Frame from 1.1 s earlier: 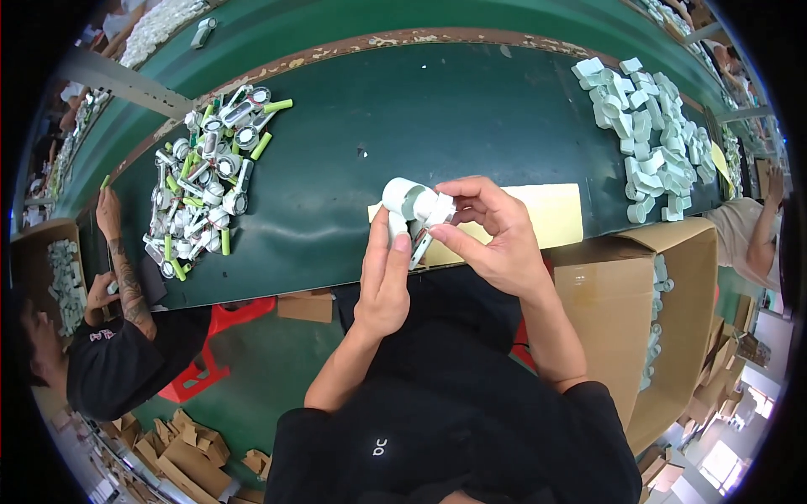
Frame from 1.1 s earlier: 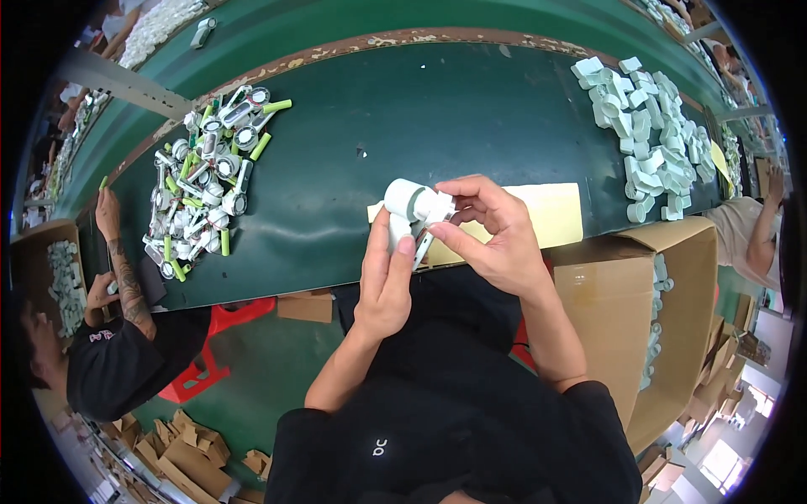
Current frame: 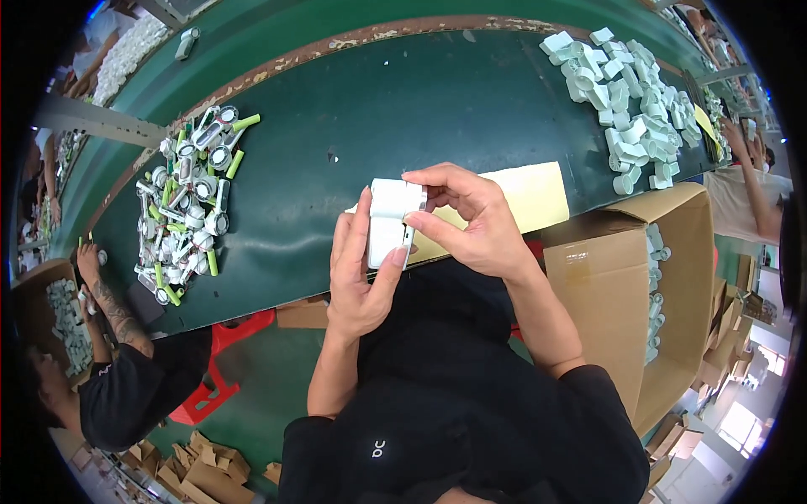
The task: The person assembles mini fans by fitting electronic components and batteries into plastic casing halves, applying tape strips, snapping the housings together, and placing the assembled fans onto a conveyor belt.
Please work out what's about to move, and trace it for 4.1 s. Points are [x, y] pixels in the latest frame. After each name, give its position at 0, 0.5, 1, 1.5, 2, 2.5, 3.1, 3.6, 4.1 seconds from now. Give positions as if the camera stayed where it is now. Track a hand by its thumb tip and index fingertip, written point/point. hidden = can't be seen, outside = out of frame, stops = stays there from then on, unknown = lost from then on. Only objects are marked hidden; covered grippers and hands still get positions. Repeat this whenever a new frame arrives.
pale mint mini fan casing: [387, 222] [393, 219] [430, 235] [422, 242] [385, 206] [364, 179] [368, 135] outside outside
white fan motor and faceplate assembly: [416, 217] [414, 217] [445, 237] [406, 217] [371, 200] [372, 182] [370, 148] hidden hidden
left hand: [398, 246]/[368, 188] [400, 240]/[374, 184] [439, 268]/[419, 207] [437, 257]/[418, 217] [377, 225]/[401, 195] [385, 204]/[376, 178] [382, 164]/[376, 146] outside [375, 103]/[362, 74]
right hand: [412, 222]/[404, 180] [411, 211]/[400, 171] [439, 175]/[423, 201] [430, 164]/[430, 191] [476, 169]/[448, 173] [466, 186]/[450, 193] [454, 189]/[448, 192] [430, 182]/[436, 175] [442, 164]/[445, 166]

